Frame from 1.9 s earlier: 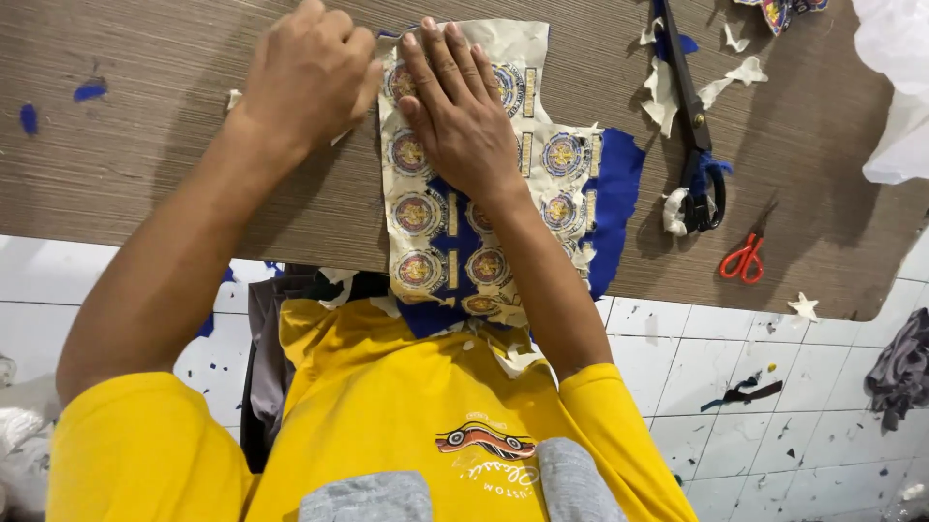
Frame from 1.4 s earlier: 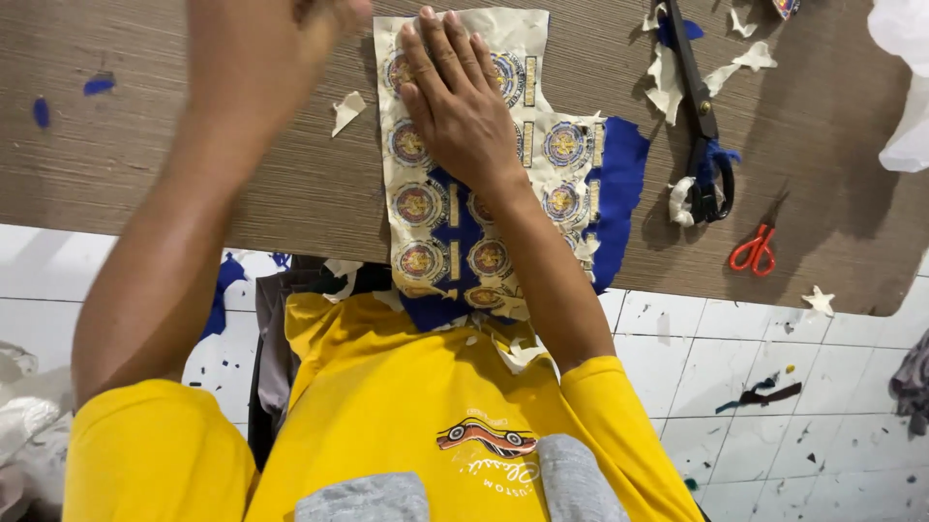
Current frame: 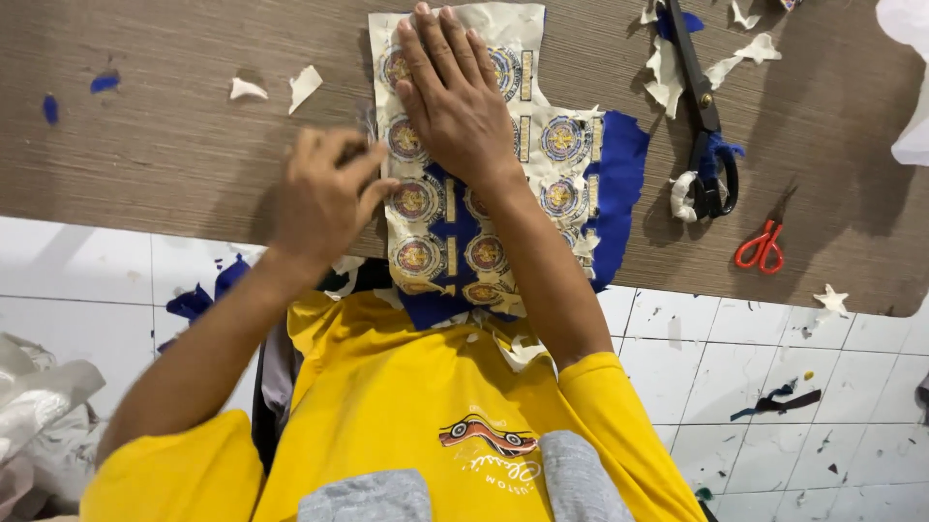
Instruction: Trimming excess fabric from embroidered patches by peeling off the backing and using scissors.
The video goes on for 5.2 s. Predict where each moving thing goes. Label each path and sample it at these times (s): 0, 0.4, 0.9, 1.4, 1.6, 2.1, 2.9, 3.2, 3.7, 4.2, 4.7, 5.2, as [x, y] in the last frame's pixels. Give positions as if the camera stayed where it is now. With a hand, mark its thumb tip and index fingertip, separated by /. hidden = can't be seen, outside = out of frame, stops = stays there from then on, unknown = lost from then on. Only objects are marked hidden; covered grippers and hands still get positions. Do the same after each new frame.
small cream fabric scrap: [247, 90] [247, 90] [247, 90] [247, 90] [247, 90] [247, 90] [247, 90] outside outside outside outside hidden
loose white thread: [367, 128] [350, 159] [238, 118] [97, 65] stops
left hand: [395, 179]/[379, 154] [367, 155]/[371, 160] [174, 93]/outside [223, 80]/[253, 94] [367, 126]/[351, 103] [350, 125]/[340, 102] [385, 187]/[325, 152] [314, 36]/outside [360, 9]/outside [374, 24]/[379, 17] [340, 12]/[353, 13] [365, 68]/[380, 30]
right hand: [399, 86]/[406, 26] [398, 89]/[406, 29] [400, 93]/[407, 32] [399, 92]/[406, 33] [399, 92]/[405, 32] [400, 91]/[405, 32] [404, 91]/[406, 35] [442, 69]/[428, 66] [440, 75]/[435, 76] [438, 77]/[432, 71] [433, 76]/[428, 62] [430, 77]/[428, 65]

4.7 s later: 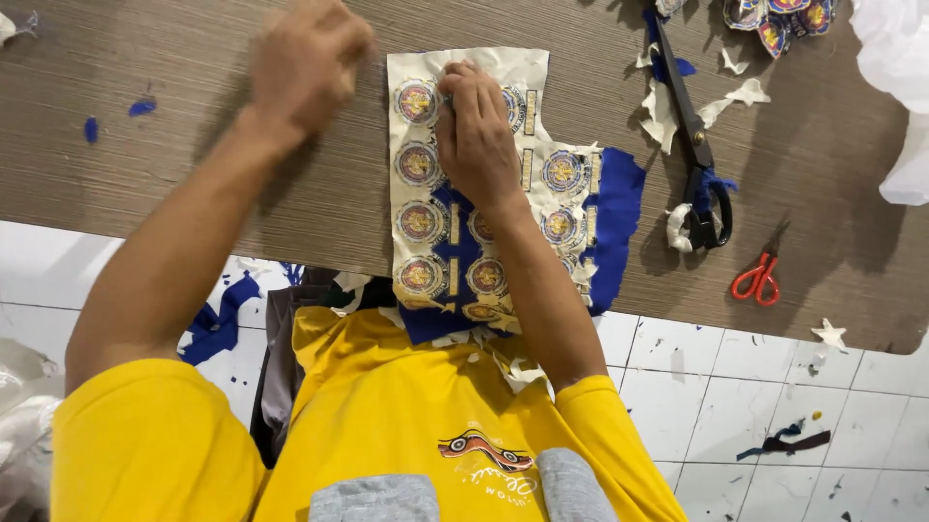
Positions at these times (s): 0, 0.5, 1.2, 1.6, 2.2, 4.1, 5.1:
cream and blue embroidered patch sheet: [498, 197] [498, 197] [502, 190] [502, 184] [503, 195] [493, 178] [503, 168]
left hand: [359, 45]/[371, 46] [380, 95]/[395, 62] [369, 233]/[359, 145] [410, 213]/[394, 124] [429, 127]/[392, 150] [396, 253]/[369, 236] [400, 240]/[395, 223]
right hand: [442, 105]/[439, 92] [440, 105]/[438, 94] [443, 85]/[452, 41] [443, 78]/[461, 30] [467, 80]/[488, 83] [478, 58]/[497, 31] [392, 229]/[396, 220]

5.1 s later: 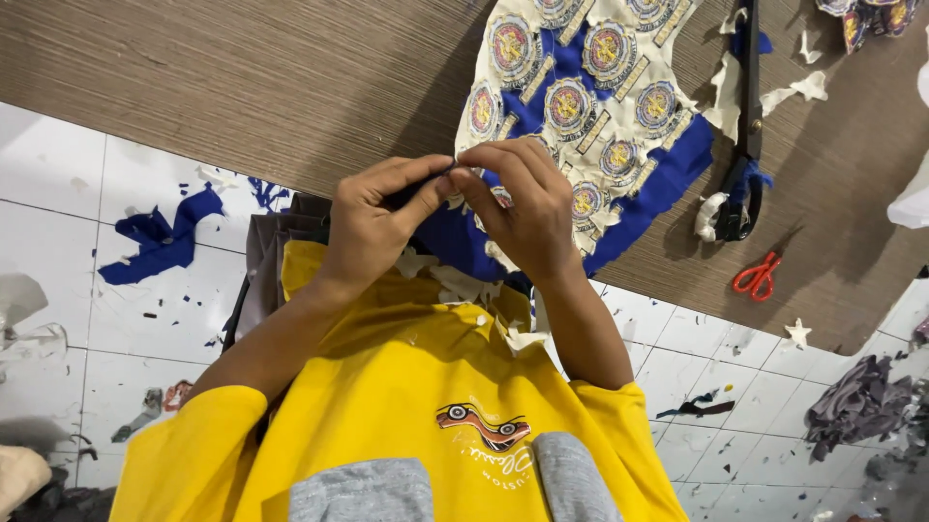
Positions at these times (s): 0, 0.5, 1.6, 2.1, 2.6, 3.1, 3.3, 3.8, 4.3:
cream and blue embroidered patch sheet: [573, 116] [567, 119] [553, 129] [546, 128] [543, 128] [545, 130] [546, 131] [535, 137] [534, 138]
left hand: [453, 181]/[451, 161] [454, 187]/[458, 165] [449, 173]/[451, 174] [443, 168]/[449, 152] [444, 172]/[436, 136] [444, 168]/[445, 136] [452, 176]/[455, 146] [429, 174]/[439, 140] [424, 178]/[439, 161]
right hand: [453, 168]/[459, 158] [467, 160]/[466, 165] [541, 90]/[529, 102] [437, 193]/[455, 178] [468, 284]/[455, 284] [448, 147]/[448, 138] [451, 152]/[457, 152] [533, 132]/[533, 136] [478, 118]/[476, 128]

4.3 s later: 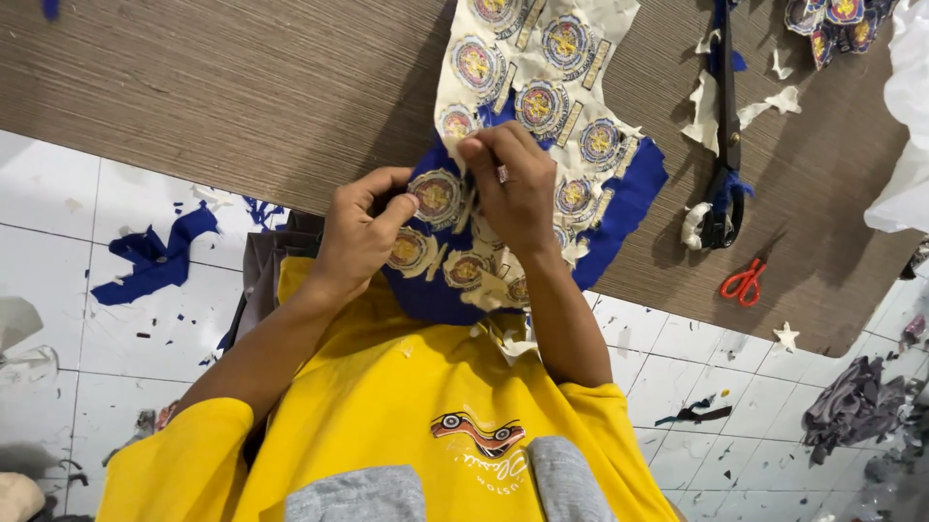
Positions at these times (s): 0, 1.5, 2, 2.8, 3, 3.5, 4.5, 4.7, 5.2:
cream and blue embroidered patch sheet: [523, 157] [490, 161] [502, 156] [513, 158] stops
left hand: [417, 196]/[432, 179] [409, 188]/[410, 150] [417, 170]/[416, 131] [448, 195]/[448, 161] [449, 197]/[446, 166] [453, 203]/[455, 171] [450, 210]/[457, 169] [453, 213]/[456, 166] [458, 211]/[456, 165]
right hand: [469, 139]/[466, 148] [460, 226]/[458, 224] [451, 138]/[426, 100] [452, 163]/[453, 158] [458, 162]/[455, 158] [470, 156]/[460, 162] [476, 160]/[463, 165] stops

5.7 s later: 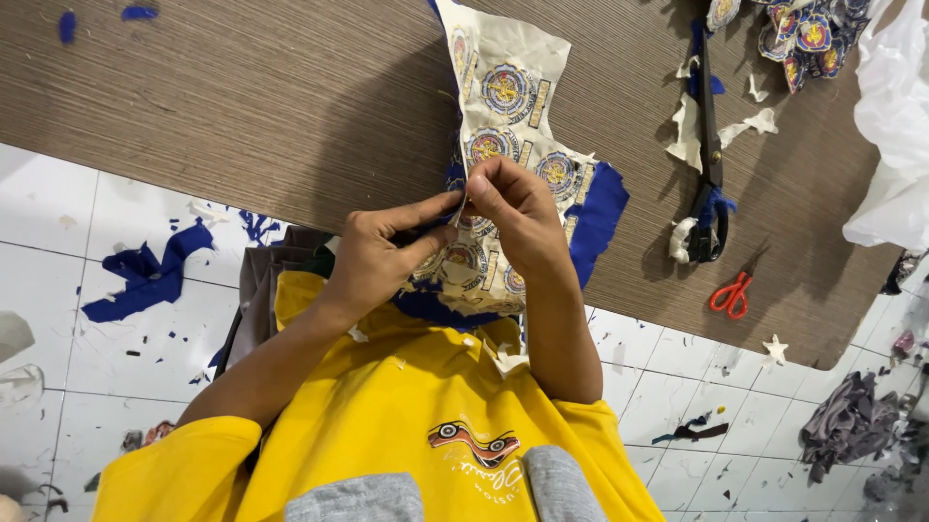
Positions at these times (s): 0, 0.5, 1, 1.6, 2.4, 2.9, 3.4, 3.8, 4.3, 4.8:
cream and blue embroidered patch sheet: [511, 173] [512, 174] [499, 180] [487, 186] [507, 185] [524, 191] [487, 205] [475, 207] [458, 193] [488, 194]
curved cream backing strip: hidden hidden hidden hidden hidden [462, 216] [511, 187] [546, 167] [585, 144] [582, 100]
left hand: [460, 231]/[459, 190] [457, 228]/[458, 189] [450, 198]/[451, 193] [445, 209]/[446, 205] [446, 201]/[442, 207] [423, 218]/[431, 245] [428, 230]/[428, 260] [443, 246]/[424, 261] [378, 216]/[384, 222] [422, 213]/[424, 168]
right hand: [474, 178]/[465, 187] [473, 179]/[466, 190] [457, 197]/[454, 193] [459, 201]/[450, 202] [454, 211]/[450, 233] [495, 210]/[489, 227] [453, 210]/[449, 224] [464, 210]/[449, 233] [610, 137]/[584, 164] [473, 206]/[473, 178]

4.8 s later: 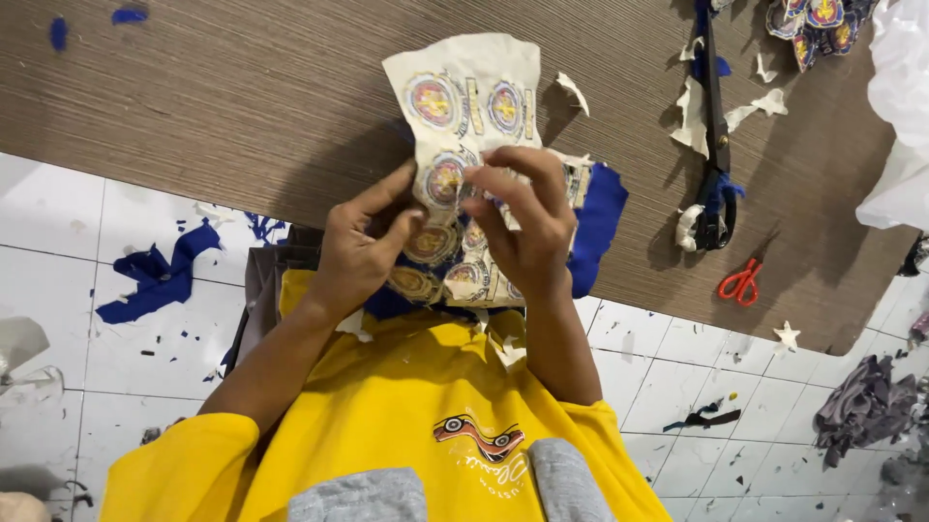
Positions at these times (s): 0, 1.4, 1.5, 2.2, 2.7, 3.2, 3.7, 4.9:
cream and blue embroidered patch sheet: [482, 188] [506, 221] [506, 221] [503, 223] [495, 231] [500, 224] [490, 215] [488, 216]
pointed cream backing piece: hidden hidden hidden hidden hidden hidden [501, 188] [596, 86]
left hand: [416, 209]/[417, 164] [481, 254]/[494, 195] [479, 252]/[492, 193] [477, 240]/[474, 183] [470, 209]/[467, 208] [459, 207]/[465, 208] [440, 200]/[447, 201] [474, 225]/[473, 191]
right hand: [466, 201]/[465, 172] [511, 201]/[502, 194] [507, 206]/[501, 195] [496, 209]/[496, 197] [485, 209]/[484, 216] [478, 180]/[479, 188] [532, 158]/[517, 172] [476, 222]/[489, 198]

